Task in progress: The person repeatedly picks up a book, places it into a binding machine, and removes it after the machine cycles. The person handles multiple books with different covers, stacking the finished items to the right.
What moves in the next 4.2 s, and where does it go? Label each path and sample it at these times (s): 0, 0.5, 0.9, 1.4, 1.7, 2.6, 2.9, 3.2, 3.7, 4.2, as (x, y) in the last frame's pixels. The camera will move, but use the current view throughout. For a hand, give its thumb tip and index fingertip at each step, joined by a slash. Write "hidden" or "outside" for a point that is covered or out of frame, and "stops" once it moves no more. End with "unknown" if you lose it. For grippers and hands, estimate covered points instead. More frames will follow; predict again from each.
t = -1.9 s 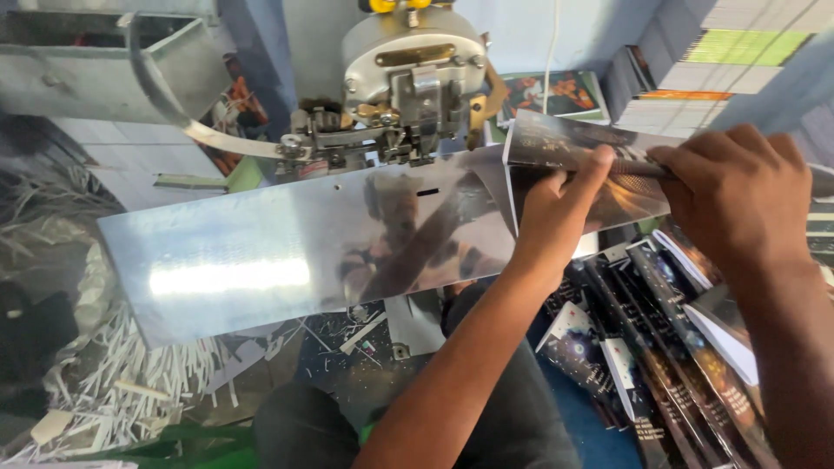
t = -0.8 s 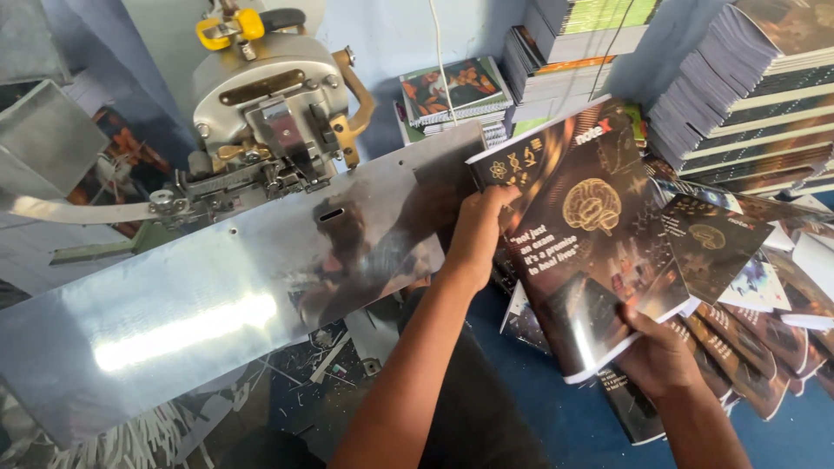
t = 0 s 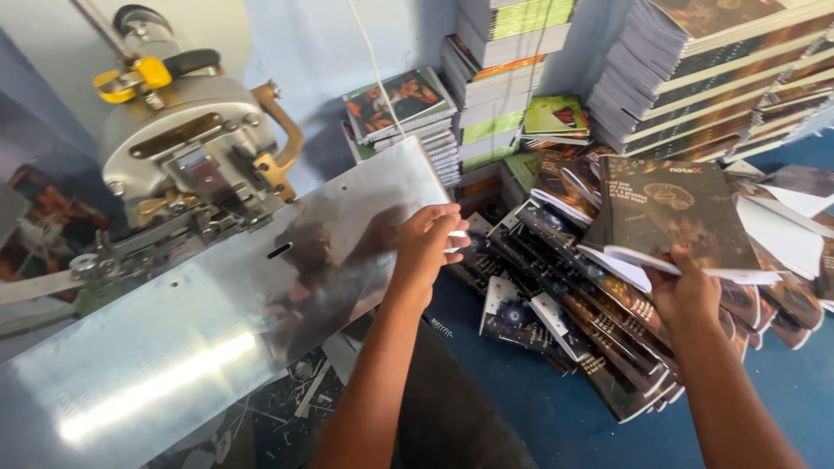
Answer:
brown noteX notebook with gold brain cover: (671, 215) (629, 207) (646, 256) (646, 256) (646, 256) hidden hidden hidden hidden hidden
left hand: (453, 217)/(459, 210) (447, 222)/(452, 214) (436, 224)/(443, 216) (389, 236)/(396, 225) (344, 249)/(351, 236) (171, 314)/(160, 295) (93, 364)/(73, 346) outside outside outside
right hand: (679, 249)/(683, 247) (630, 230)/(626, 240) (614, 215)/(608, 222) (543, 167)/(540, 165) (463, 180)/(459, 164) (241, 285)/(217, 255) (168, 334)/(115, 316) (95, 364)/(23, 329) (44, 400)/outside (48, 392)/outside

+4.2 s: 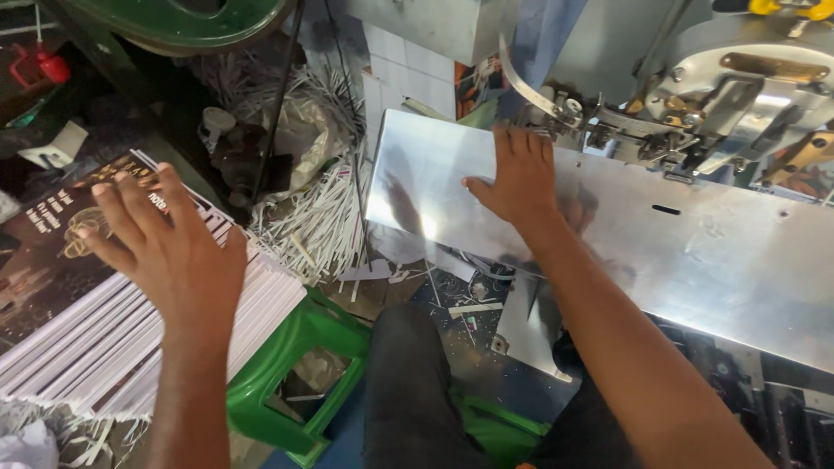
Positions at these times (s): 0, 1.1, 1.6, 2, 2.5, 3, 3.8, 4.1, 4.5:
brown noteX notebook with gold brain cover: (72, 241) (51, 254) (74, 253) (84, 258) (140, 237) (304, 158) (422, 191) (443, 191) (471, 193)
left hand: (235, 233)/(162, 178) (121, 291)/(118, 310) (119, 257)/(144, 269) (109, 271)/(123, 280) (149, 262)/(124, 284) (297, 209)/(294, 179) (346, 191)/(356, 170) (365, 168)/(377, 142) (400, 153)/(414, 113)
right hand: (466, 184)/(499, 124) (464, 185)/(498, 125) (467, 184)/(499, 126) (468, 184)/(501, 125) (470, 184)/(500, 125) (471, 185)/(501, 125) (490, 216)/(489, 174) (497, 220)/(494, 194) (527, 217)/(523, 195)

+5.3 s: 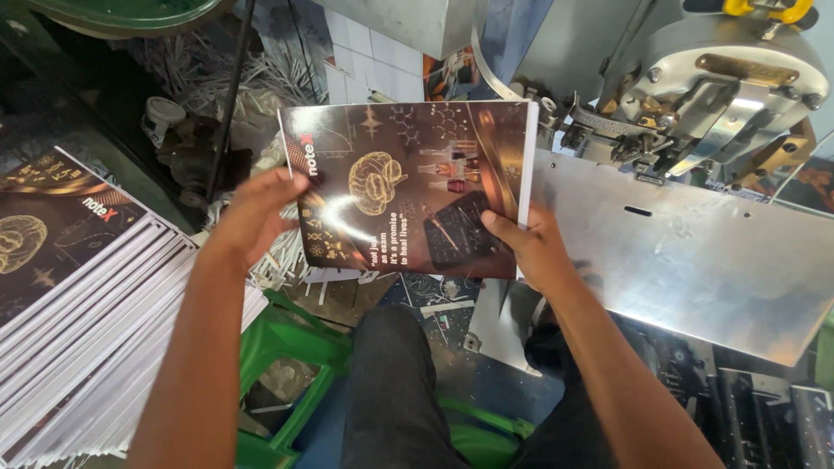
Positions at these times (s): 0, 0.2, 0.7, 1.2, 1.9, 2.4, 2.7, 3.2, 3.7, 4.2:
brown noteX notebook with gold brain cover: (407, 189) (389, 192) (331, 166) (317, 146) (359, 156) (398, 177) (415, 186) (434, 197) (477, 213) (528, 224)
left hand: (299, 182)/(304, 183) (312, 236)/(309, 209) (276, 228)/(265, 207) (222, 187)/(225, 165) (227, 123)/(236, 117) (312, 110)/(314, 103) (338, 119)/(339, 112) (361, 125)/(352, 126) (406, 136)/(393, 143) (453, 145)/(438, 153)
right hand: (487, 218)/(483, 209) (473, 217)/(466, 203) (460, 226)/(443, 187) (434, 233)/(420, 217) (453, 175)/(445, 165) (488, 154)/(480, 153) (503, 161)/(497, 170) (523, 175)/(526, 199) (575, 190)/(573, 214) (635, 198)/(628, 214)

